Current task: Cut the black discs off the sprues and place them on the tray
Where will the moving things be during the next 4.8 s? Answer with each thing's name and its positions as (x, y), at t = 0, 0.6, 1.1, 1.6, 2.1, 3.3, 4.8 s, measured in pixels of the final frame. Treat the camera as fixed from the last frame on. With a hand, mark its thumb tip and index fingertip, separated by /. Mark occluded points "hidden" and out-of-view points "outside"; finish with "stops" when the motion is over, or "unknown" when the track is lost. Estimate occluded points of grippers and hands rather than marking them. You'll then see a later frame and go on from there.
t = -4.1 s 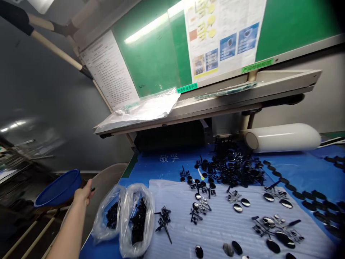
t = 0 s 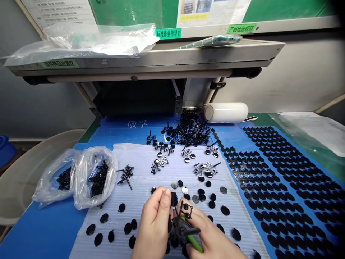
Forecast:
green-handled cutting pliers: (190, 236) (186, 235) (185, 231) (179, 212) (174, 213) (154, 167) (166, 170)
black plastic sprue with discs: (183, 222) (179, 220) (177, 222) (177, 196) (171, 194) (147, 164) (144, 193)
black oval disc: (174, 199) (170, 199) (169, 201) (160, 196) (156, 199) (116, 196) hidden
black oval disc: (170, 224) (167, 223) (159, 223) (153, 223) (147, 227) hidden hidden
left hand: (170, 190)/(169, 209) (166, 191)/(167, 209) (165, 193)/(165, 211) (158, 192)/(158, 209) (152, 195)/(152, 213) (115, 193)/(118, 206) (133, 194)/(137, 197)
right hand: (197, 250)/(175, 225) (194, 247)/(176, 228) (188, 239)/(178, 234) (186, 224)/(176, 213) (179, 222)/(168, 206) (155, 175)/(154, 175) (149, 186)/(159, 177)

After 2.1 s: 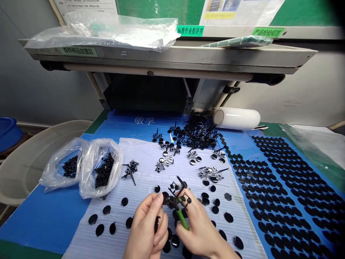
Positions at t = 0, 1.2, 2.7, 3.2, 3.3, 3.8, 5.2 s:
green-handled cutting pliers: (180, 214) (161, 165) (179, 170) (190, 189) (191, 191) (191, 200) (181, 226)
black plastic sprue with discs: (180, 194) (155, 162) (156, 191) (164, 204) (166, 205) (169, 205) (168, 207)
black oval disc: (165, 198) (122, 190) hidden hidden hidden hidden hidden
left hand: (162, 194)/(161, 211) (123, 187)/(124, 200) (144, 190)/(147, 193) (157, 199)/(155, 212) (157, 200)/(157, 213) (164, 202)/(163, 215) (166, 211)/(165, 204)
right hand: (184, 223)/(175, 206) (162, 173)/(161, 173) (162, 184)/(171, 176) (181, 207)/(182, 194) (183, 211)/(184, 198) (180, 216)/(183, 210) (192, 237)/(182, 225)

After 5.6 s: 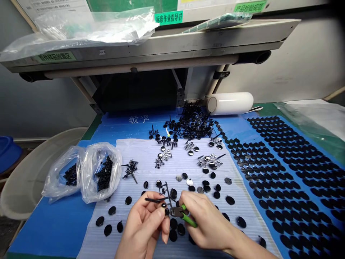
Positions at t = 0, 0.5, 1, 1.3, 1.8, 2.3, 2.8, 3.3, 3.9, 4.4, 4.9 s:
green-handled cutting pliers: (183, 215) (184, 215) (182, 214) (184, 213) (192, 206) (217, 203) (217, 195) (217, 191) (215, 191) (206, 187) (206, 205)
black plastic sprue with discs: (165, 200) (169, 202) (164, 203) (151, 194) hidden hidden hidden hidden hidden hidden hidden
black plastic sprue: (159, 163) (159, 163) (159, 163) (159, 163) (159, 163) (159, 163) (159, 163) (185, 180) (188, 212) (189, 218) (174, 200)
left hand: (167, 205)/(165, 201) (171, 208)/(169, 203) (166, 210)/(163, 211) (153, 201)/(153, 203) (66, 149)/(68, 141) (112, 163)/(114, 159) (125, 162)/(126, 158) (188, 195)/(197, 191) (192, 214)/(190, 203) (199, 220)/(187, 212) (181, 205)/(172, 201)
right hand: (194, 222)/(189, 218) (195, 225)/(184, 213) (193, 223)/(187, 218) (197, 221)/(188, 216) (206, 213)/(196, 210) (221, 213)/(210, 196) (217, 209)/(208, 189) (223, 214)/(208, 194) (203, 205)/(207, 197) (198, 205)/(200, 194) (202, 213)/(191, 198)

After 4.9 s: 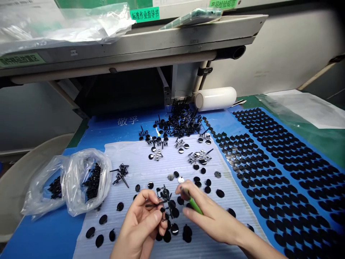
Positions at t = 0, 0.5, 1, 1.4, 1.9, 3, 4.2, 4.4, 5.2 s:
green-handled cutting pliers: (193, 203) (180, 214) (181, 216) (183, 219) (178, 215) (177, 215) (103, 173) (114, 174) (123, 183)
black plastic sprue: (163, 201) (159, 199) (161, 201) (162, 202) (161, 203) (159, 203) (85, 169) (95, 173) (111, 183)
left hand: (165, 208)/(157, 204) (159, 203)/(152, 200) (160, 204)/(153, 201) (160, 208)/(153, 206) (160, 209)/(153, 205) (153, 209)/(148, 208) (68, 172)/(67, 173) (77, 177)/(78, 173) (84, 190)/(84, 191)
right hand: (189, 211)/(178, 197) (194, 228)/(171, 207) (193, 225)/(177, 211) (192, 225)/(182, 218) (190, 225)/(173, 211) (186, 221)/(178, 217) (115, 178)/(108, 175) (125, 179)/(114, 174) (134, 189)/(119, 182)

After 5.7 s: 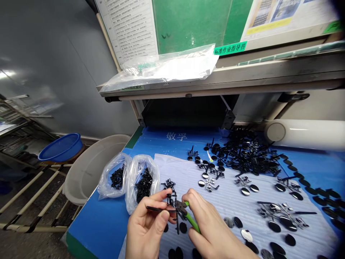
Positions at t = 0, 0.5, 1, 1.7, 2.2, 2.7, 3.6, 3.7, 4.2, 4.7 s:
green-handled cutting pliers: (188, 215) (186, 213) (153, 189) (153, 169) hidden hidden outside outside outside outside
black plastic sprue: (172, 207) (172, 210) (134, 189) (97, 164) hidden hidden hidden hidden hidden hidden
black plastic sprue with discs: hidden hidden hidden hidden hidden (219, 177) outside outside outside outside
left hand: (168, 207)/(164, 208) (168, 211)/(165, 212) (130, 191)/(130, 188) (99, 162)/(101, 160) (171, 114)/(170, 111) (213, 161)/(214, 167) (253, 246)/outside (252, 247)/outside (252, 253)/outside (246, 249)/outside
right hand: (197, 227)/(183, 211) (196, 227)/(181, 207) (163, 198)/(155, 193) (164, 178)/(159, 174) unknown

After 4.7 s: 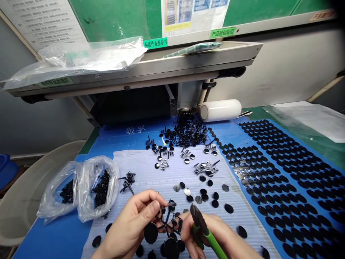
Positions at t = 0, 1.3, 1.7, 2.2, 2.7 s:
green-handled cutting pliers: (204, 230) (184, 241) (187, 235) (188, 240) (186, 220)
black plastic sprue with discs: (167, 222) (162, 198) (171, 218) (172, 229) (172, 198)
left hand: (161, 200)/(165, 207) (145, 186)/(149, 199) (156, 190)/(155, 210) (161, 196)/(161, 214) (155, 196)/(155, 213)
right hand: outside/(183, 241) (182, 253)/(167, 234) (203, 249)/(172, 221) (200, 248)/(177, 237) (195, 229)/(180, 223)

